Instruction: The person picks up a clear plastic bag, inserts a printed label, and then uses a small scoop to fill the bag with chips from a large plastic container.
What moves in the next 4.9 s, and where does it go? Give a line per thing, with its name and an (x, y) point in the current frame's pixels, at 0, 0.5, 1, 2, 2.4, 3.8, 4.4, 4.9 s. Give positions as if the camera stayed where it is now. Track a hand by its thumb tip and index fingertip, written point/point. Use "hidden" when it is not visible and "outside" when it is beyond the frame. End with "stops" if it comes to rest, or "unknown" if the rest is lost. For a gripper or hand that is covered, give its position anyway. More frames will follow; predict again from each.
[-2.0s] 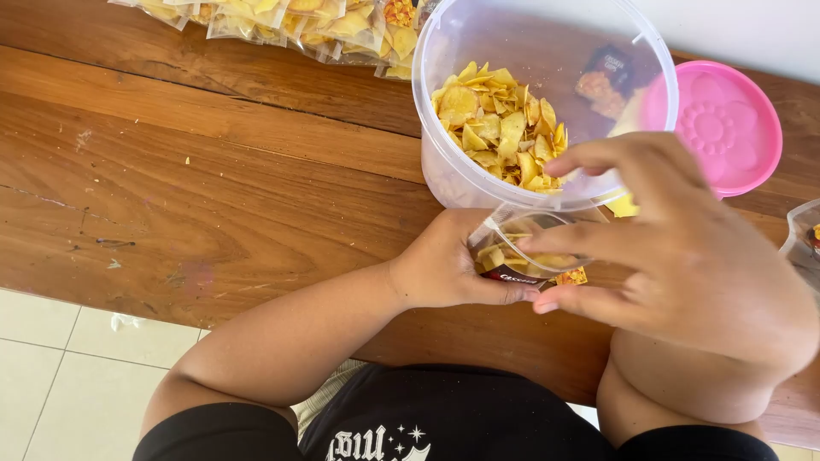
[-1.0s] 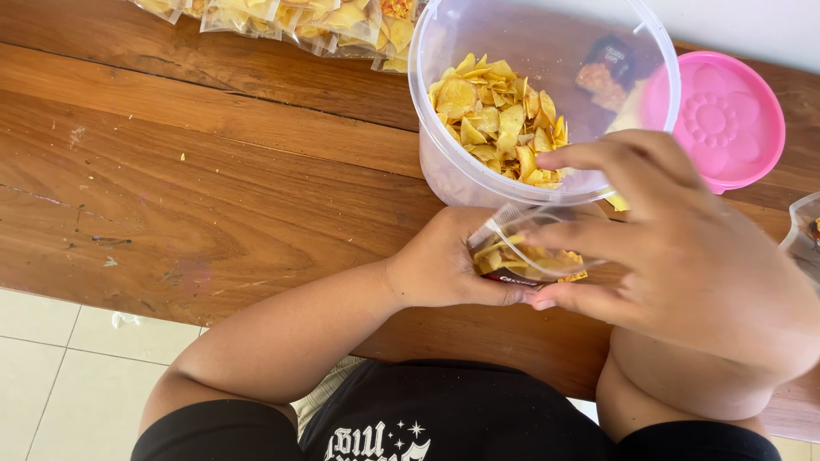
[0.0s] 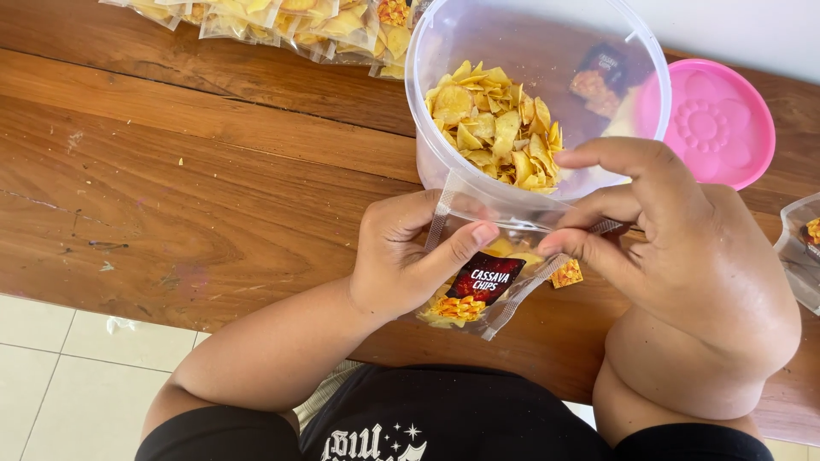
filled cassava chips pouch: (487, 271) (485, 287) (496, 281) (492, 296) (487, 288) (483, 279) (482, 287) (485, 248)
left hand: (488, 232)/(485, 222) (492, 251)/(495, 255) (486, 242)/(501, 236) (501, 256)/(500, 254) (490, 247)/(485, 248) (487, 229)/(498, 228) (491, 245)/(496, 240) (460, 211)/(478, 216)
right hand: (571, 232)/(577, 157) (550, 305)/(558, 308) (559, 277)/(594, 297) (509, 250)/(541, 260) (507, 257)/(549, 264) (552, 252)/(598, 262) (503, 234)/(552, 258) (575, 205)/(565, 208)

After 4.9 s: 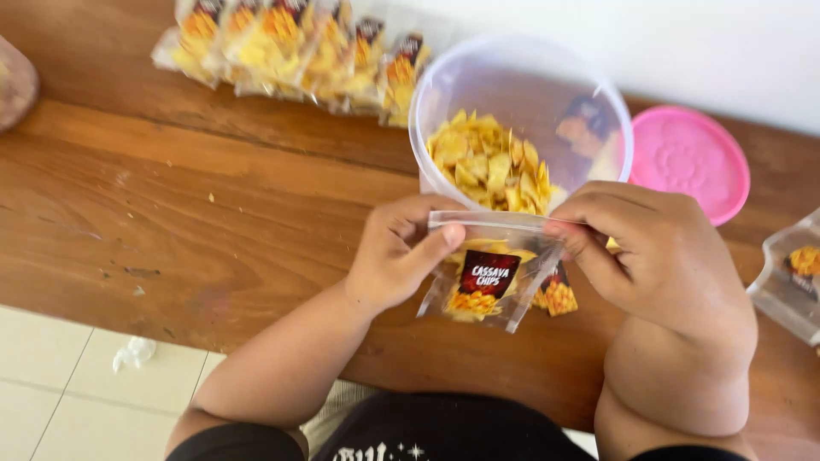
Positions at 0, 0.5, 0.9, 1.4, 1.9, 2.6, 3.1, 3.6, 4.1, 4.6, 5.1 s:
filled cassava chips pouch: (487, 271) (478, 211) (295, 208) (195, 14) outside (224, 7) stops
empty clear zip bag: hidden hidden hidden hidden hidden hidden (717, 311) (717, 311) (717, 311) (712, 290) (712, 306)
small stack of clear zip bags: (699, 288) (699, 288) (699, 288) (699, 288) (699, 288) (699, 288) (699, 288) (699, 288) (699, 288) (699, 288) (726, 309)
left hand: (460, 230)/(477, 236) (460, 266)/(452, 209) (291, 272)/(293, 223) (103, 52)/(148, 51) (192, 55)/(177, 28) (209, 65)/(207, 59) (404, 227)/(398, 251) (651, 337)/(656, 306) (651, 337)/(651, 290) (636, 347)/(647, 292) (655, 357)/(659, 304)
right hand: (563, 228)/(554, 231) (574, 192)/(573, 164) (325, 271)/(350, 185) (226, 59)/(230, 36) (232, 18)/(240, 2) (253, 191)/(258, 151) (467, 324)/(467, 294) (703, 298)/(726, 279) (677, 292)/(713, 300) (682, 296)/(723, 308) (701, 304)/(705, 303)

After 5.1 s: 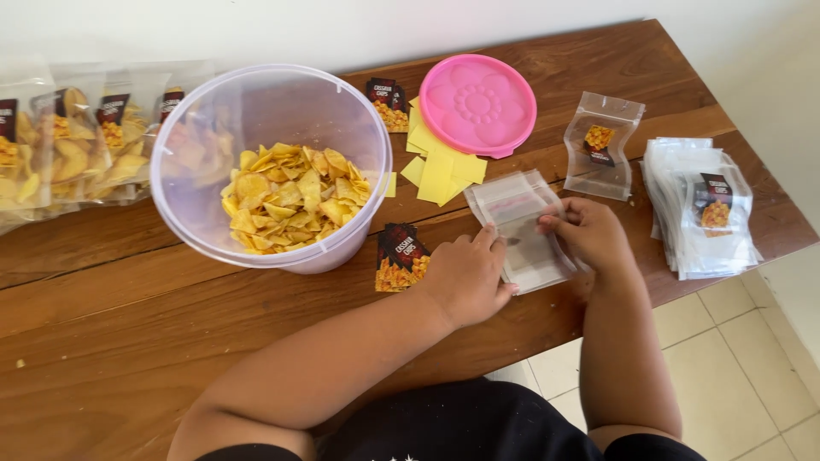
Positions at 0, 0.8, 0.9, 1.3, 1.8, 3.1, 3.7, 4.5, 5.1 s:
empty clear zip bag: (525, 228) (520, 226) (493, 244) (444, 260) (421, 274) (350, 268) (368, 266) (379, 271) (363, 321)
small stack of clear zip bags: (523, 233) (532, 234) (518, 244) (512, 247) (514, 234) stops
left hand: (512, 290)/(499, 242) (383, 263)/(366, 244) (394, 256)/(374, 241) (406, 241)/(407, 248) (391, 255)/(411, 264) (381, 342)/(374, 342) (373, 327)/(363, 333) (365, 329)/(363, 336) (336, 324)/(339, 359)
right hand: (537, 220)/(540, 216) (554, 212)/(547, 202) (531, 220)/(519, 213) (492, 226)/(492, 217) (551, 208)/(549, 203) (386, 345)/(390, 335) (381, 318)/(400, 327) (382, 319)/(400, 332) (445, 324)/(415, 234)

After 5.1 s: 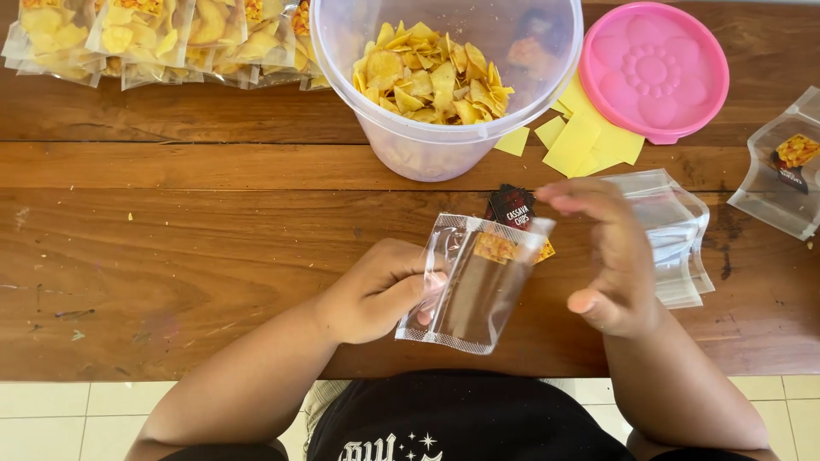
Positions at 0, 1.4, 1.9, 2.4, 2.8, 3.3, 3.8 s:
empty clear zip bag: (471, 283) (450, 269) stops
cassava chips sticker label: (520, 224) (520, 224) (516, 219) (446, 277) (444, 269) stops
left hand: (442, 277)/(432, 315) (456, 256)/(451, 249) (462, 268)/(460, 256) (472, 262)/(471, 251) (478, 260)/(478, 257) (478, 260)/(456, 273) (472, 259)/(453, 267)
right hand: (578, 319)/(557, 201) (511, 242)/(543, 217) (519, 227)/(538, 220) (494, 253)/(489, 253) (493, 265)/(486, 261) (490, 276)/(486, 271) (489, 266)/(488, 263)

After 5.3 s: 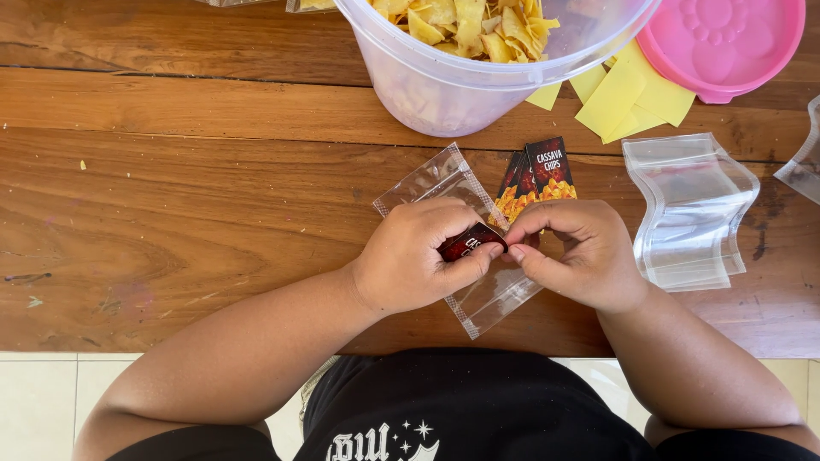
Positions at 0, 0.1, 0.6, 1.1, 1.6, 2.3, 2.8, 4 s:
cassava chips sticker label: (471, 243) (472, 243) (480, 252) (474, 253) (474, 254) (473, 249) (496, 240) (503, 196)
left hand: (491, 241)/(479, 242) (492, 241)/(479, 245) (506, 250)/(497, 249) (498, 234)/(489, 236) (501, 236)/(492, 239) (501, 237)/(497, 232) (506, 253)/(500, 231) (489, 236)/(483, 233)
right hand: (510, 248)/(509, 246) (509, 248)/(508, 243) (510, 242)/(512, 250) (524, 244)/(521, 243) (520, 246)/(521, 246) (517, 252)/(517, 252) (513, 239)/(516, 243) (492, 233)/(494, 232)

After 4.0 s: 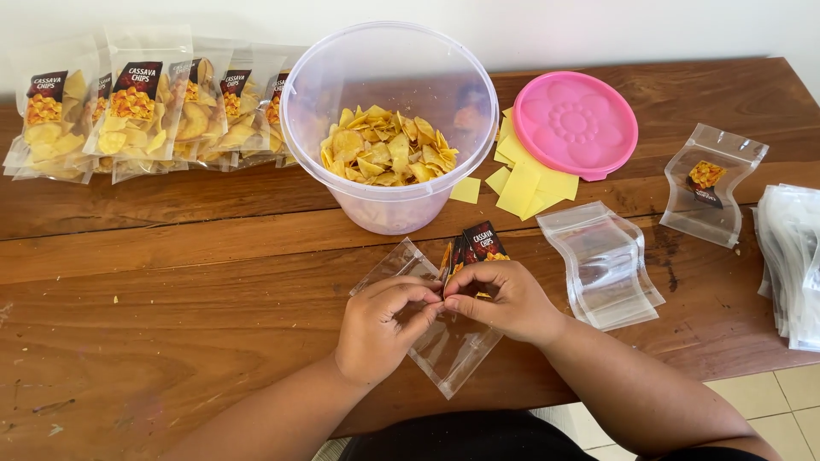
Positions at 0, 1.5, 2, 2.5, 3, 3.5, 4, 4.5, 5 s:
cassava chips sticker label: (446, 271) (423, 255) (431, 261) (441, 258) (459, 282) (451, 280) (450, 277) (454, 263) (427, 299)
yellow sticker backing paper: hidden (548, 200) (504, 187) stops
left hand: (440, 304)/(434, 301) (384, 265)/(379, 270) (396, 264)/(389, 272) (410, 269)/(403, 276) (431, 280)/(414, 258) (415, 272)/(411, 274) (421, 281)/(416, 274) (403, 266)/(394, 248) (405, 302)/(401, 289)
right hand: (445, 302)/(447, 301) (563, 207)/(565, 208) (440, 295)/(451, 251) (461, 275)/(464, 280) (484, 278)/(491, 279) (436, 305)/(467, 273) (451, 282)/(458, 276) (468, 272)/(469, 265) (449, 314)/(435, 284)

